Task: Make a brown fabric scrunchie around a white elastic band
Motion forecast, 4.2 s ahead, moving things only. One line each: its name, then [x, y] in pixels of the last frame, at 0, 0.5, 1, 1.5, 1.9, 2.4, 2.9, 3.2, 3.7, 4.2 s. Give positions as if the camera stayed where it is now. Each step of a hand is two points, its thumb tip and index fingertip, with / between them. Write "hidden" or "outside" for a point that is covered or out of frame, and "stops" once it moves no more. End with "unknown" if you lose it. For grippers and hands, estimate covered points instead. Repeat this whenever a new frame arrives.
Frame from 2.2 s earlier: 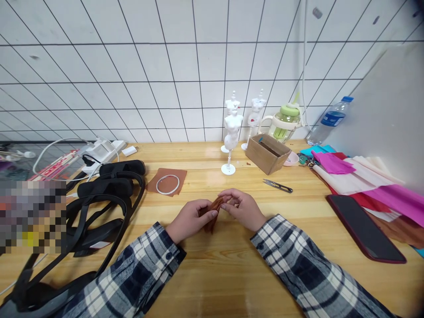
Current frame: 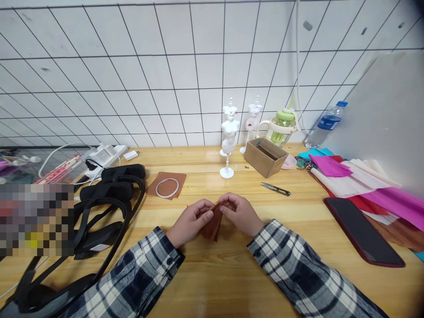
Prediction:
pleated brown fabric piece: [213, 222] [213, 219] [216, 222] [217, 223] [219, 218] [234, 209] [223, 222] [200, 224] stops
white miniature dress form: [229, 144] [229, 144] [229, 144] [229, 144] [229, 144] [234, 143] [186, 181] [182, 189] [182, 192] [185, 193]
left hand: [214, 213]/[216, 213] [212, 209]/[214, 206] [210, 210]/[213, 208] [209, 211]/[212, 211] [207, 198]/[207, 200] [242, 148]/[233, 136] [175, 176]/[188, 168] [162, 186]/[191, 172] [169, 191]/[193, 180] [174, 197]/[192, 184]
right hand: [220, 209]/[219, 204] [218, 214]/[217, 206] [219, 212]/[217, 209] [218, 212]/[217, 210] [221, 206]/[222, 205] [232, 196]/[234, 195] [219, 205]/[218, 202] [197, 201]/[196, 202] [199, 202]/[198, 203] [199, 200]/[201, 196]

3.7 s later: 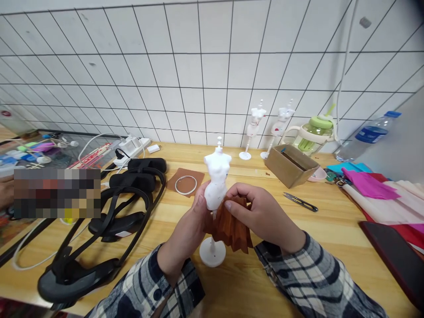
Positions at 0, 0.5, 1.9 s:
pleated brown fabric piece: [231, 226] [230, 228] [217, 219]
left hand: [203, 191]/[221, 182] [207, 198]/[220, 185] [203, 192]/[207, 179]
right hand: [227, 205]/[226, 206] [228, 203]/[229, 200] [233, 201]/[230, 198]

